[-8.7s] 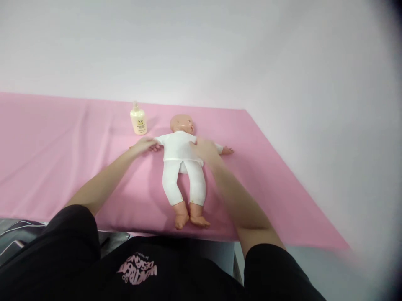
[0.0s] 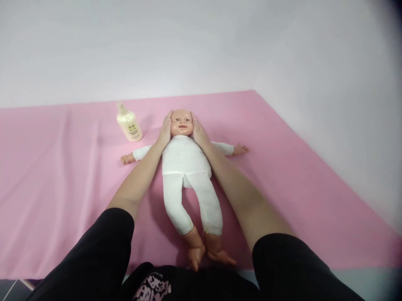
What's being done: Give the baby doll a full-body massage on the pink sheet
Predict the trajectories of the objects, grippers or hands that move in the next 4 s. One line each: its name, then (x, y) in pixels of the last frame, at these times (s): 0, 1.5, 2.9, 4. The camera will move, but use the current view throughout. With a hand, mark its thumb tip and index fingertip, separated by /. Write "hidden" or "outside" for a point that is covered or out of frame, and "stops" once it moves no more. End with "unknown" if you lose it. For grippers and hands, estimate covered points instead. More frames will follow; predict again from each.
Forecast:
left hand: (171, 117)/(174, 109) (173, 118)/(172, 114) (169, 123)/(170, 118) (170, 123)/(170, 117)

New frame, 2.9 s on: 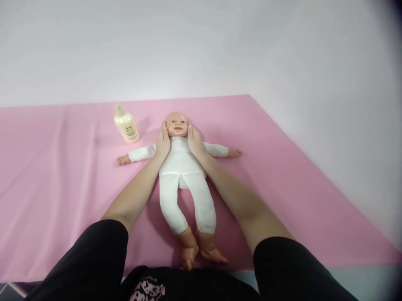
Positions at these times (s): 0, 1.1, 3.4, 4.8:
right hand: (189, 123)/(183, 122) (188, 125)/(186, 120) (187, 128)/(185, 118) (180, 135)/(184, 119)

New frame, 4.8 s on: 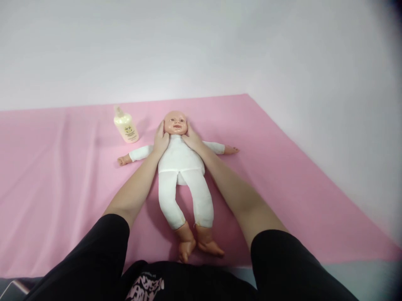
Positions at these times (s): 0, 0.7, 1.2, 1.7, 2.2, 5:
left hand: (171, 130)/(165, 119) (172, 129)/(167, 116) (164, 124)/(163, 118) (172, 127)/(163, 119) (175, 128)/(176, 120) (161, 126)/(165, 124)
right hand: (178, 134)/(183, 119) (173, 135)/(186, 116) (182, 130)/(179, 121) (181, 126)/(184, 118) (179, 129)/(178, 116) (183, 132)/(181, 122)

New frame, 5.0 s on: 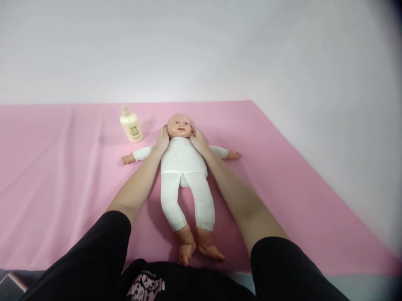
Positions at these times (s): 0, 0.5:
left hand: (165, 127)/(170, 125) (171, 137)/(169, 125)

